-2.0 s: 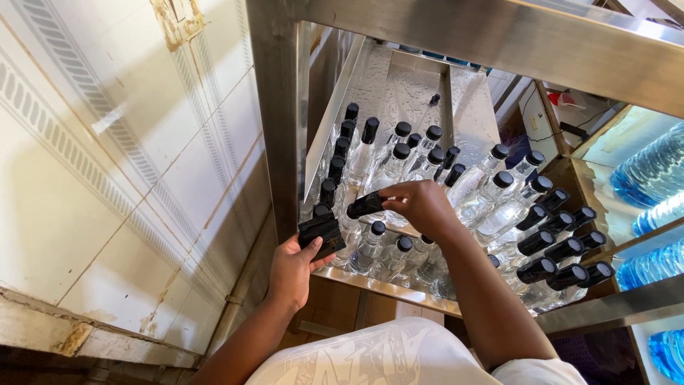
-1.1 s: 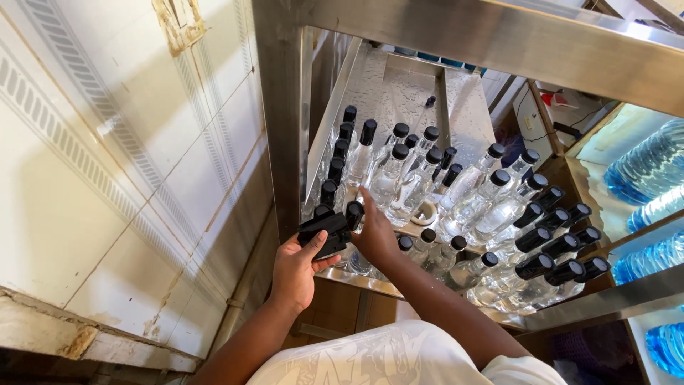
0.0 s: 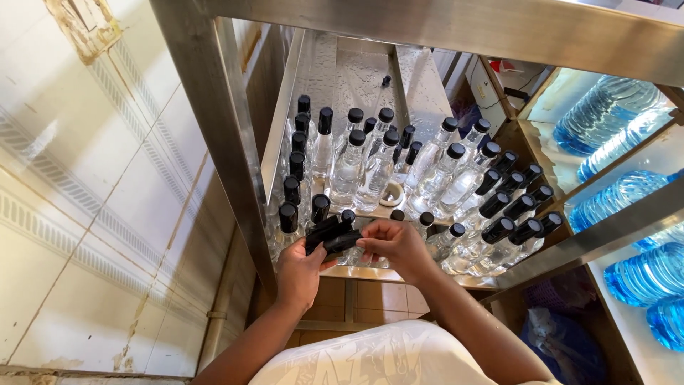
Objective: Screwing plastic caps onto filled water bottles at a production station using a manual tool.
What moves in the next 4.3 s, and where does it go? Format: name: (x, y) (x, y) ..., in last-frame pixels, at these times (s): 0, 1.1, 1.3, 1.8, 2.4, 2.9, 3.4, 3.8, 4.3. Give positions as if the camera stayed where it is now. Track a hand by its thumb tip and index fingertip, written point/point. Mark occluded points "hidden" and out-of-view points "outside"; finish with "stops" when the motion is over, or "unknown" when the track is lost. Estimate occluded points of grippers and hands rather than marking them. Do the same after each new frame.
bundle of black shrink sleeves: (327, 235) (309, 241) (310, 240) (311, 240) (328, 245) (336, 238) (328, 241) stops
black shrink sleeve: (344, 242) (348, 211) (347, 213) (346, 211) (347, 217) stops
black shrink sleeve: hidden hidden hidden hidden hidden (359, 239) (394, 226) (376, 223) (376, 231)
left hand: (328, 242)/(331, 237) (303, 247)/(299, 239) (305, 245)/(303, 238) (306, 244)/(303, 237) (330, 244)/(327, 239) (340, 247)/(341, 253) (326, 246)/(324, 240) stops
right hand: (359, 245)/(360, 239) (345, 208)/(348, 205) (344, 214)/(351, 210) (345, 230)/(343, 201) (348, 236)/(351, 231) (365, 243)/(373, 234) (405, 227)/(399, 222) (379, 221)/(377, 216) (369, 244)/(362, 229)

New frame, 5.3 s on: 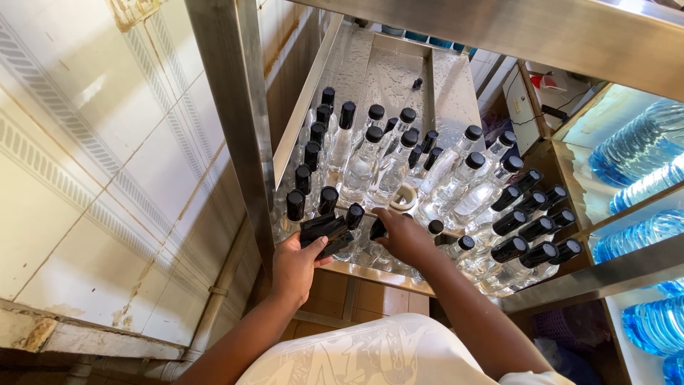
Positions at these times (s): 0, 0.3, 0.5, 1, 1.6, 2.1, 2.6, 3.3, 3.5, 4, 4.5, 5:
bundle of black shrink sleeves: (327, 235) (335, 237) (351, 242) (362, 240) (352, 237) (347, 236) (347, 237) (368, 240) (373, 239) (381, 238) (372, 236) (368, 238)
black shrink sleeve: hidden hidden hidden (378, 242) (420, 227) (404, 216) stops
black shrink sleeve: hidden hidden hidden hidden hidden hidden hidden hidden (386, 243) (402, 243) (448, 235) (441, 229)
left hand: (325, 236)/(322, 230) (337, 238)/(333, 233) (354, 242)/(350, 237) (360, 246)/(366, 241) (356, 239)/(354, 233) (350, 240)/(349, 233) (353, 237)/(350, 233) (374, 243)/(371, 238) (374, 247)/(379, 242) (381, 242)/(386, 238) (375, 239)/(378, 234) (370, 239)/(373, 235)
right hand: (378, 243)/(373, 214) (370, 235)/(388, 211) (372, 244)/(375, 234) (388, 244)/(392, 237) (429, 231)/(426, 227) (399, 227)/(397, 211) (401, 237)/(399, 208) (384, 242)/(387, 234) (397, 237)/(397, 234) (426, 256)/(412, 241) (463, 241)/(458, 233) (456, 231)/(450, 228)

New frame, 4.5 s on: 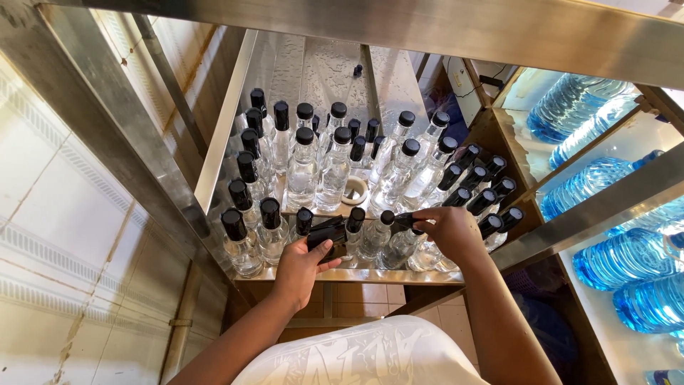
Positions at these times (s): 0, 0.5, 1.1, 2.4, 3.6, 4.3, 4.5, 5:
bundle of black shrink sleeves: (327, 238) (323, 242) (325, 240) (333, 242) (378, 253) (356, 246) (352, 246) (349, 244)
black shrink sleeve: (403, 221) (396, 216) (391, 214) (385, 220) stops
black shrink sleeve: hidden hidden hidden hidden (394, 263) (425, 224) stops
left hand: (329, 241)/(333, 234) (324, 243)/(328, 237) (327, 239)/(330, 237) (336, 240)/(336, 239) (376, 253)/(382, 251) (354, 244)/(361, 238) (350, 246)/(357, 239) (349, 243)/(354, 238)
right hand: (418, 226)/(412, 218) (411, 216)/(405, 214) (403, 215)/(398, 207) (382, 222)/(398, 205) (414, 267)/(404, 262) (429, 226)/(428, 223) (428, 220)/(430, 218) (433, 222)/(431, 216)

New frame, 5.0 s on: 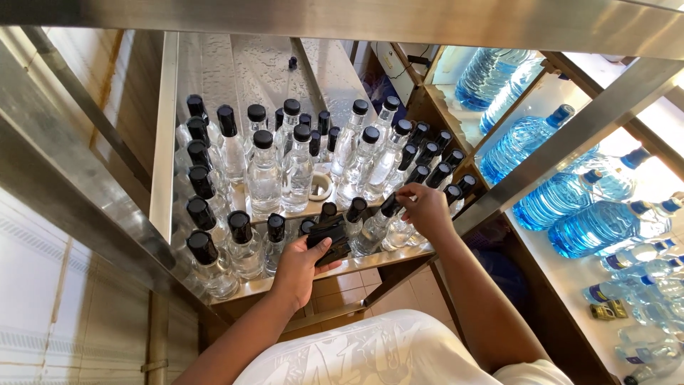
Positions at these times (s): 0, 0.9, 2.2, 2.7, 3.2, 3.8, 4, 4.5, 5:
bundle of black shrink sleeves: (328, 240) (304, 232) (289, 208) (262, 201) (247, 187) (261, 187) (263, 187) (252, 190) (231, 195)
black shrink sleeve: (391, 204) hidden hidden (398, 222) stops
black shrink sleeve: hidden hidden (319, 212) (308, 121) (301, 134) hidden hidden hidden (305, 147)
black shrink sleeve: hidden hidden hidden hidden hidden hidden hidden (271, 179) (284, 141)
left hand: (328, 239)/(331, 233) (306, 229)/(306, 228) (286, 218)/(292, 202) (261, 206)/(264, 194) (245, 187)/(246, 185) (264, 185)/(264, 181) (266, 191)/(265, 181) (258, 199)/(256, 186) (232, 200)/(233, 191)
right hand: (402, 202)/(399, 196) (350, 215)/(359, 208) (345, 208)/(332, 202) (324, 114)/(318, 105) (302, 148)/(289, 138) (272, 170)/(272, 164) (279, 162)/(276, 162) (282, 167)/(285, 160) (312, 133)/(297, 125)

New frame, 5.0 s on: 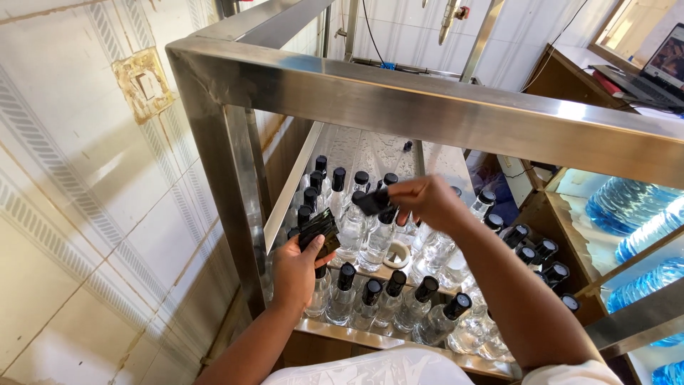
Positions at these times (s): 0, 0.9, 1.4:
bundle of black shrink sleeves: (318, 233) (307, 242) (311, 242)
black shrink sleeve: (373, 202) (371, 182) (362, 193)
left hand: (318, 237)/(321, 231) (308, 242)/(309, 241) (313, 243)/(314, 238)
right hand: (398, 202)/(387, 193) (385, 172)/(376, 170) (367, 196)/(366, 189)

